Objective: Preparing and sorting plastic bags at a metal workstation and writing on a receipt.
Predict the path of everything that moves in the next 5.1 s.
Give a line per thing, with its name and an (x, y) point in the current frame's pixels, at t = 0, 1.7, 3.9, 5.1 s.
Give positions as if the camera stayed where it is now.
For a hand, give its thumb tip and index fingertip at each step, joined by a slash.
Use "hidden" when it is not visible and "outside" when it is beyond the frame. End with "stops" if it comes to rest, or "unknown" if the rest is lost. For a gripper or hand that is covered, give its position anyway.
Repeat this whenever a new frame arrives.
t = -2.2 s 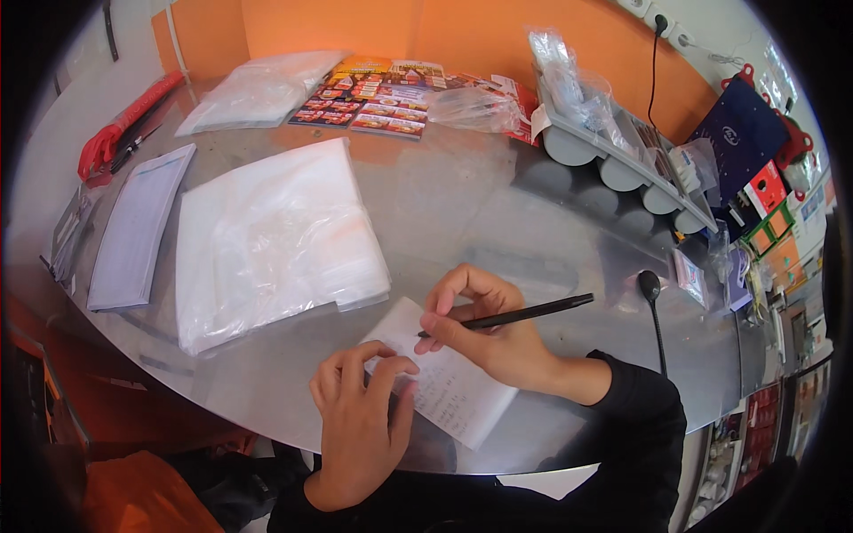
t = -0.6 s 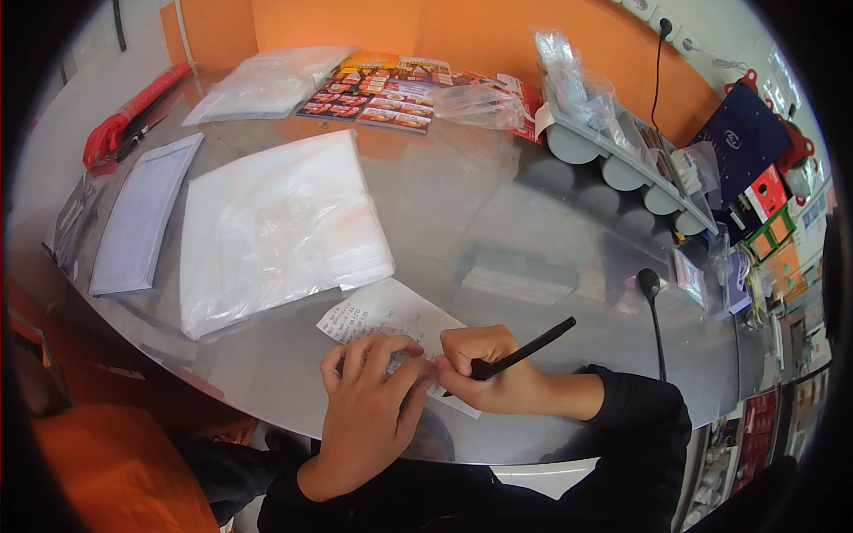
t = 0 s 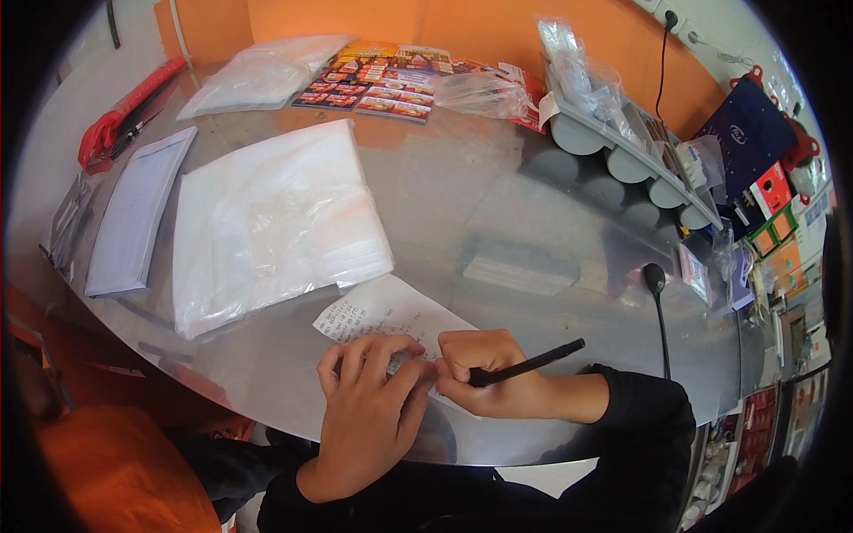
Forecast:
black pen: (517, 368) (521, 342) (512, 367) (517, 355)
right hand: (435, 376)/(475, 369) (446, 345)/(488, 346) (436, 367)/(477, 366) (439, 358)/(480, 359)

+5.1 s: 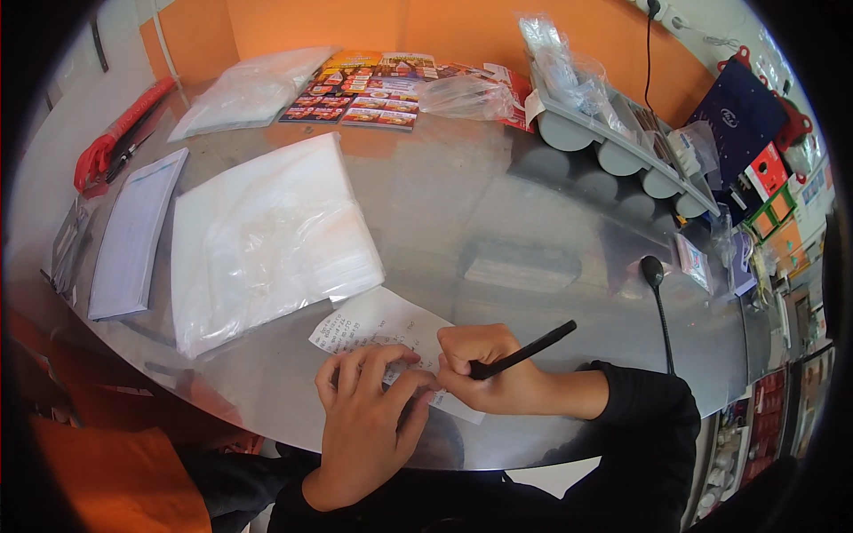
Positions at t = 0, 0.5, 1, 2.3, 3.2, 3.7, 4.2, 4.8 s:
black pen: (513, 358) (515, 357) (513, 357) (553, 285) (516, 313) (523, 312) (518, 306) (474, 355)
white paper receipt: (400, 348) (400, 348) (400, 348) (400, 348) (400, 348) (400, 348) (400, 348) (475, 296)
right hand: (436, 365)/(477, 365) (438, 365)/(479, 364) (438, 364)/(479, 363) (487, 268)/(480, 309) (450, 325)/(484, 334) (453, 328)/(490, 334) (459, 313)/(492, 326) (495, 344)/(449, 316)

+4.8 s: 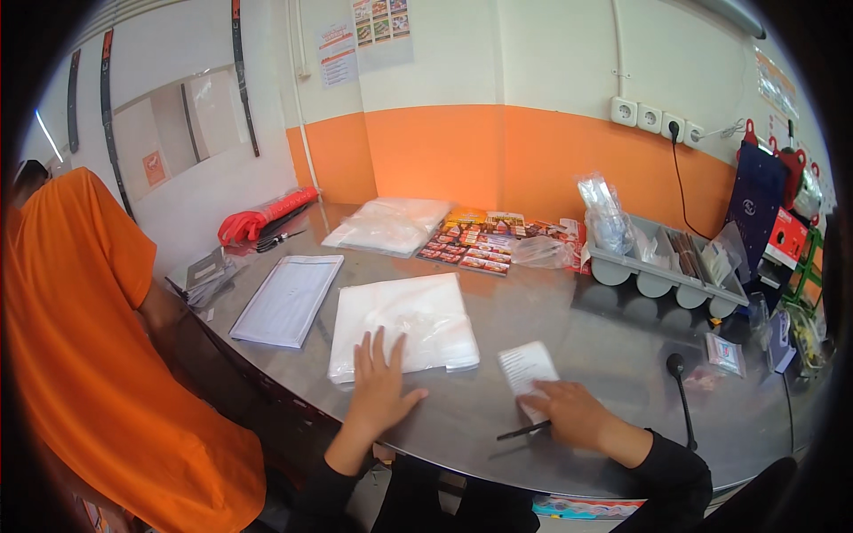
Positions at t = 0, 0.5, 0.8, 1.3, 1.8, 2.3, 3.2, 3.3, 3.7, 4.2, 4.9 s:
black pen: (530, 428) (524, 371) (451, 303) (429, 271) (367, 242) (391, 237) (387, 242) (382, 241) (385, 240) (388, 196) (383, 199)
white paper receipt: (533, 378) (576, 348) (592, 349) stops
smaller pack of white plastic bags: (404, 325) (405, 323) (404, 324) (370, 310) (279, 293) stops
larger pack of white plastic bags: (389, 225) (389, 225) (389, 225) (389, 225) (389, 225) (389, 225) (392, 222) (385, 224) (391, 222) (381, 205) (361, 235)
left hand: (422, 382)/(405, 333) (370, 378)/(352, 324) (361, 326)/(334, 329) (321, 314)/(325, 301) (287, 284)/(270, 266) (324, 326)/(314, 303) (322, 325)/(312, 303) (316, 328)/(306, 306) (319, 328)/(309, 305) (317, 327)/(307, 306) (313, 308)/(278, 274)
right hand: (547, 421)/(517, 398) (526, 364)/(523, 338) (440, 310)/(461, 322) (400, 284)/(408, 290) (364, 253)/(382, 247) (391, 243)/(406, 234) (397, 247)/(404, 240) (392, 247)/(400, 240) (398, 237)/(401, 237) (398, 198)/(403, 192) (404, 201)/(411, 192)

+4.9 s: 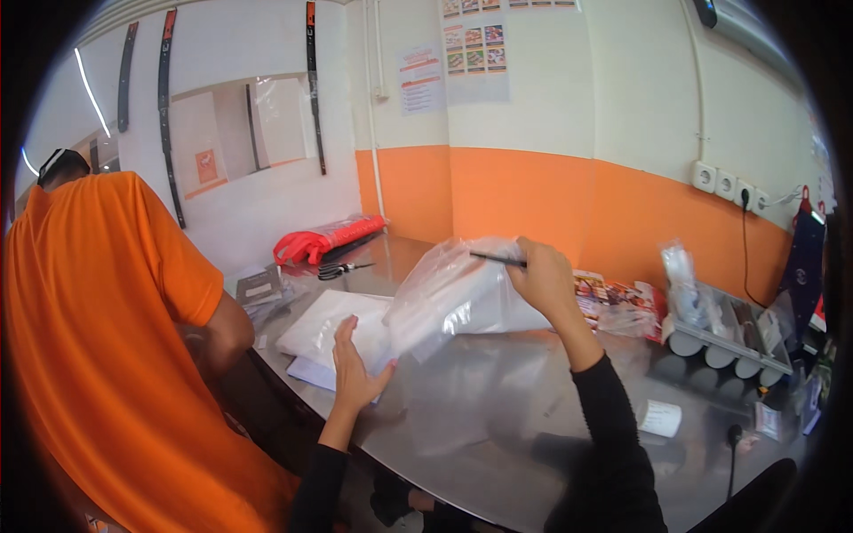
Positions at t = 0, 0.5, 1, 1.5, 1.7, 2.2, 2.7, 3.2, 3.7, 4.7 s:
black pen: (501, 259) (621, 417) (681, 399) (691, 416) (691, 416) (691, 416) (691, 416) (691, 416) (691, 416) hidden
larger pack of white plastic bags: (469, 293) (534, 424) (541, 425) (546, 430) (542, 427) (534, 422) (537, 424) (537, 426) (534, 420) (524, 419)
left hand: (392, 359)/(357, 317) (461, 483)/(482, 445) (472, 417)/(473, 409) (472, 425)/(495, 408) (466, 421)/(488, 406) (461, 422)/(479, 405) (462, 419)/(483, 399) (464, 422)/(483, 400) (465, 419)/(477, 398) (476, 444)/(466, 393)
right hand: (513, 260)/(520, 251) (614, 449)/(607, 405) (681, 413)/(686, 398) (550, 502)/(556, 485) (506, 479)/(523, 454) (470, 433)/(477, 404) (511, 414)/(500, 413) (492, 449)/(488, 407) (486, 408)/(474, 390) (488, 428)/(477, 398)

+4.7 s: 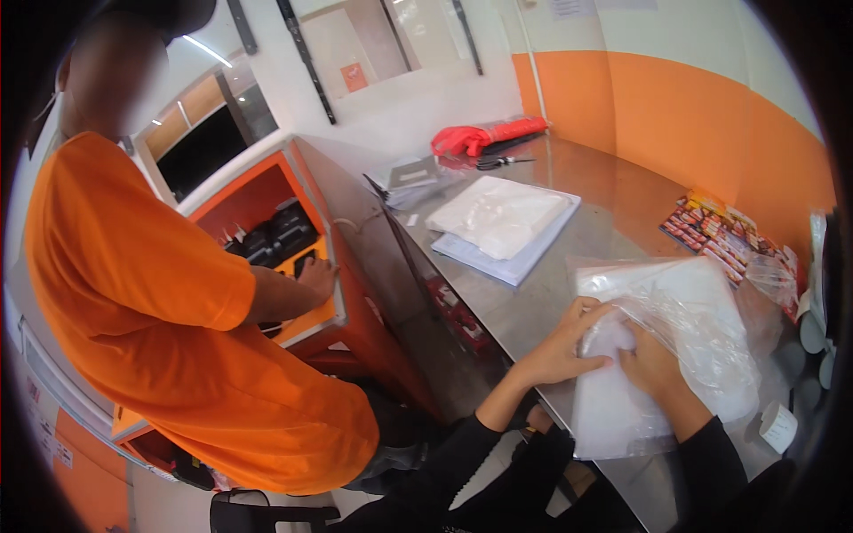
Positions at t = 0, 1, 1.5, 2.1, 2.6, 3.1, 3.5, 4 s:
right hand: (623, 352)/(623, 315) (632, 353)/(629, 323) (637, 337)/(625, 315) (632, 342)/(630, 321) (634, 339)/(634, 316) (637, 331)/(634, 313) (633, 336)/(632, 316) (628, 352)/(622, 325)

